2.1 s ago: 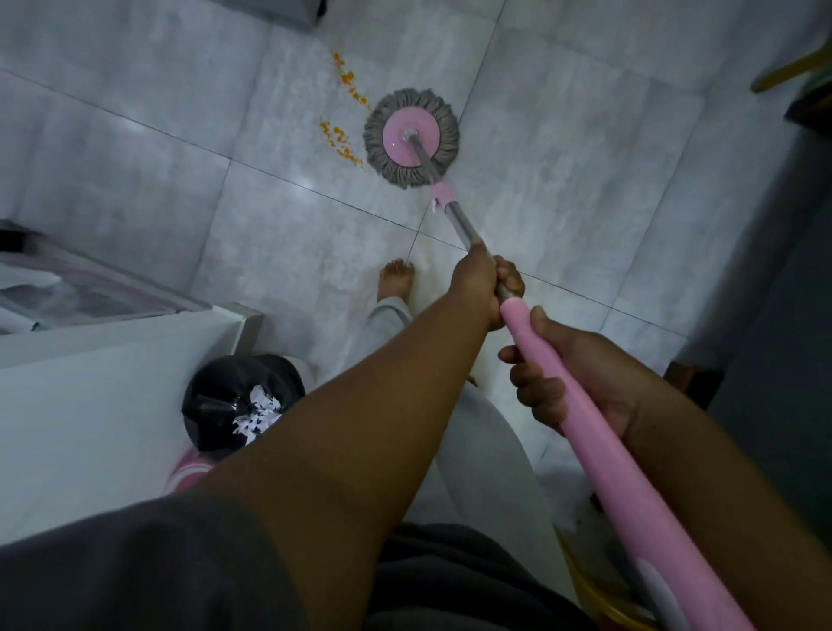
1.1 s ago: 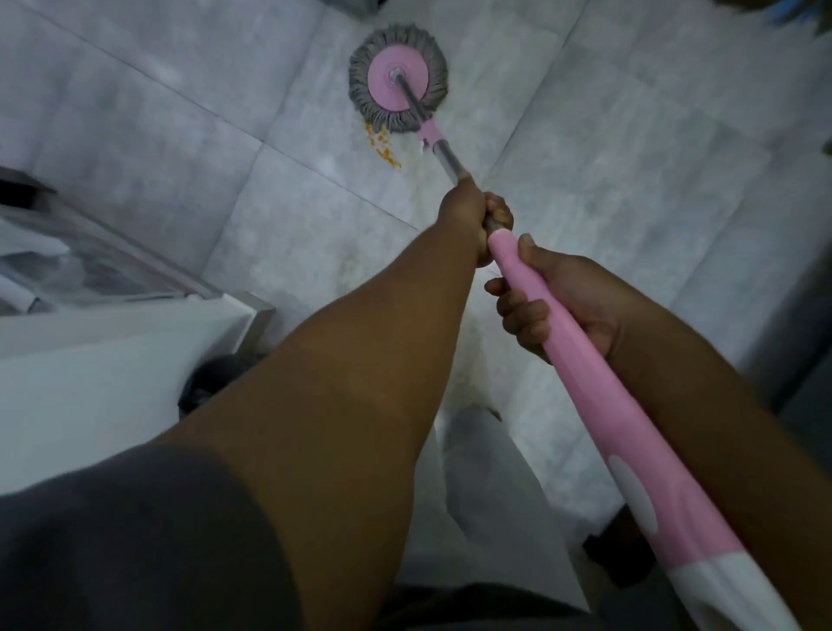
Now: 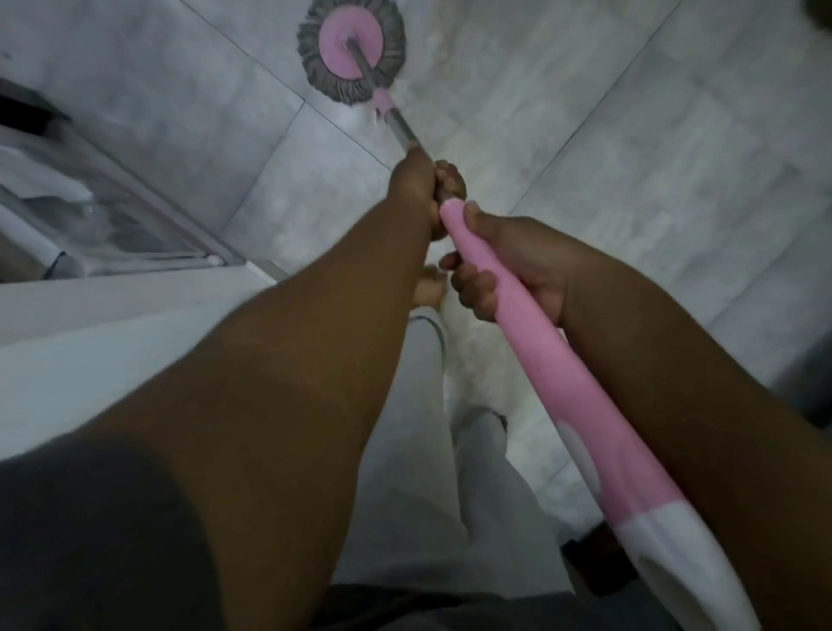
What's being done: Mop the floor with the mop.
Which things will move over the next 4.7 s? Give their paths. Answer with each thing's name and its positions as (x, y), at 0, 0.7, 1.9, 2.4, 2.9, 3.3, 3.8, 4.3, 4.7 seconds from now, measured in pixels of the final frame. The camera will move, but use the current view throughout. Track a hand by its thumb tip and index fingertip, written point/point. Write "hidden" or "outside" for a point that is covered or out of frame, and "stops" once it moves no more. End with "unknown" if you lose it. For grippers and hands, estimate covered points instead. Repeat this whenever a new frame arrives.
pink spin mop: (454, 212) (562, 399) (554, 213) (533, 402) (527, 368) (351, 120) (399, 169) (650, 506) (572, 350)
left hand: (427, 146)/(439, 167) (524, 298)/(544, 334) (540, 131)/(552, 160) (505, 302)/(518, 339) (493, 268)/(513, 304) (334, 70)/(337, 83) (380, 114)/(383, 133) (603, 375)/(624, 428) (542, 246)/(557, 289)
right hand: (454, 204)/(445, 257) (584, 420)/(561, 469) (568, 198)/(537, 260) (546, 429)/(530, 480) (533, 382)/(519, 442) (332, 99)/(336, 149) (390, 153)/(391, 210) (680, 544)/(646, 606) (581, 358)/(561, 429)

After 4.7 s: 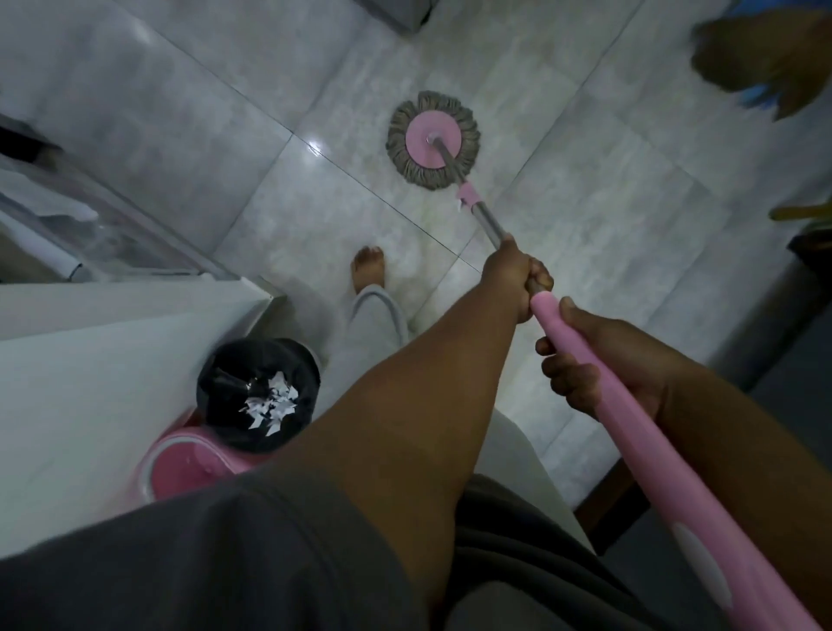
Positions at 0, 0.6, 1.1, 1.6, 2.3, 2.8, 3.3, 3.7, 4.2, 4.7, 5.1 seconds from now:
pink spin mop: (545, 304) (308, 6) (481, 148) (485, 149) outside (379, 15) (433, 28) outside outside outside outside
right hand: (552, 299)/(542, 351) (305, 1)/(303, 37) (496, 128)/(487, 166) (486, 121)/(475, 181) outside outside/(356, 12) outside/(408, 22) outside outside outside outside

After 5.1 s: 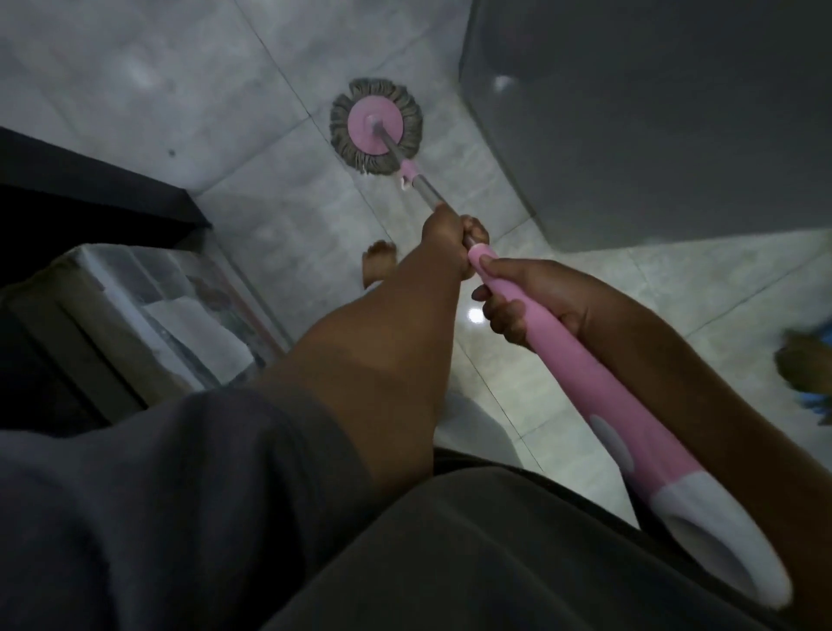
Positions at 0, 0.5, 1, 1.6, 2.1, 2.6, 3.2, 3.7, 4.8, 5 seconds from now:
pink spin mop: (480, 256) (385, 66) (427, 238) outside outside (358, 52) outside outside outside outside
left hand: (452, 214)/(462, 224) (371, 55)/(377, 52) (417, 190)/(421, 202) outside outside (366, 34)/(369, 42) outside outside outside outside
right hand: (472, 257)/(479, 296) (365, 34)/(370, 70) (409, 227)/(409, 268) outside outside outside/(314, 42) outside outside outside outside

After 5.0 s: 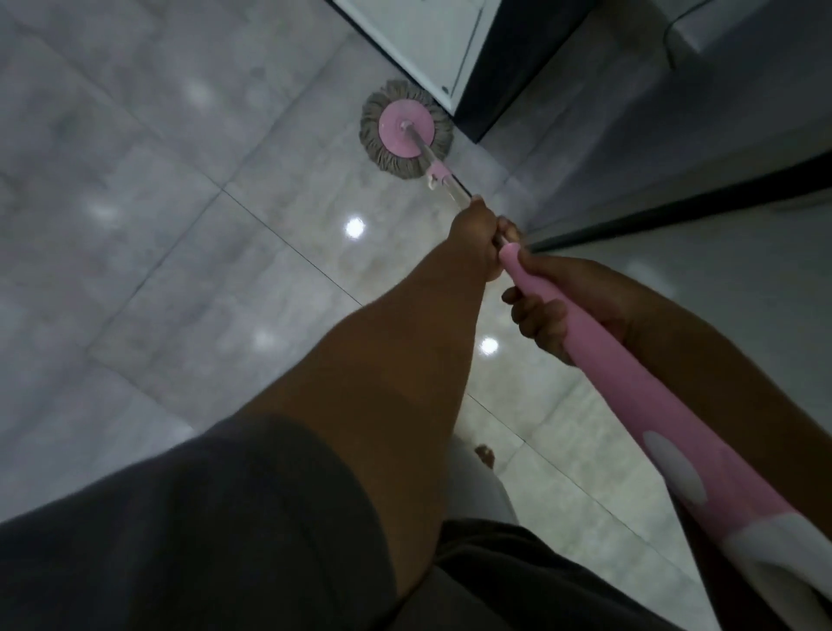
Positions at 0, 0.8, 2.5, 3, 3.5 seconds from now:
pink spin mop: (511, 256) (451, 393) (503, 277) (342, 405) (240, 199)
left hand: (485, 199)/(500, 220) (444, 330)/(447, 348) (533, 233)/(521, 253) (397, 340)/(376, 369) (289, 153)/(274, 172)
right hand: (510, 258)/(510, 299) (455, 413)/(442, 454) (510, 269)/(481, 286) (325, 414)/(281, 439) (190, 166)/(172, 217)

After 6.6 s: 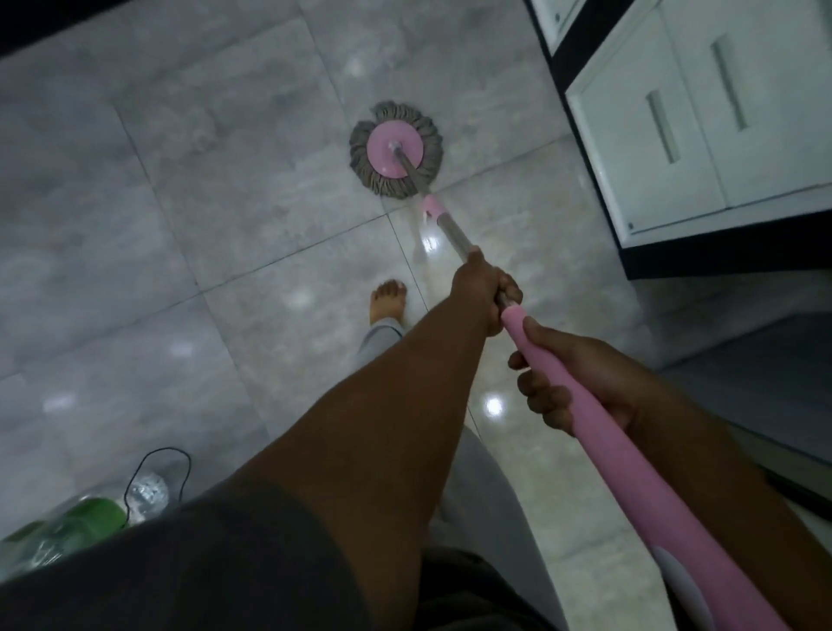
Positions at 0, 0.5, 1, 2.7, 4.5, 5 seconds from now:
pink spin mop: (514, 317) (475, 271) (439, 228) (339, 262) (211, 297) (427, 556)

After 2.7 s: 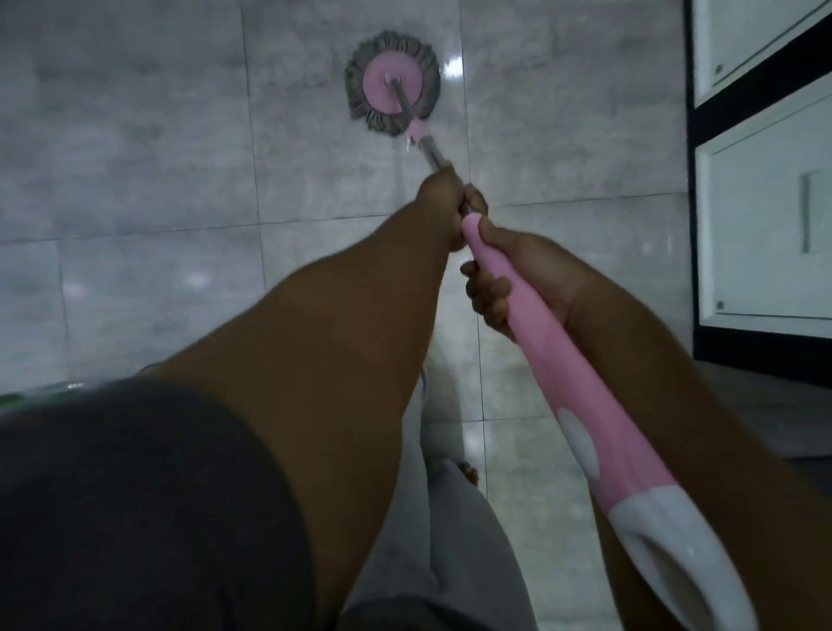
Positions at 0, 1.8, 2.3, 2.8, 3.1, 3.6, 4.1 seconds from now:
pink spin mop: (473, 226) (329, 215) (478, 597) (446, 467) (395, 325) (424, 373) outside
right hand: (470, 218)/(459, 256) (317, 210)/(325, 250) outside (441, 505)/(441, 540) (387, 336)/(392, 377) (419, 421)/(421, 458) outside

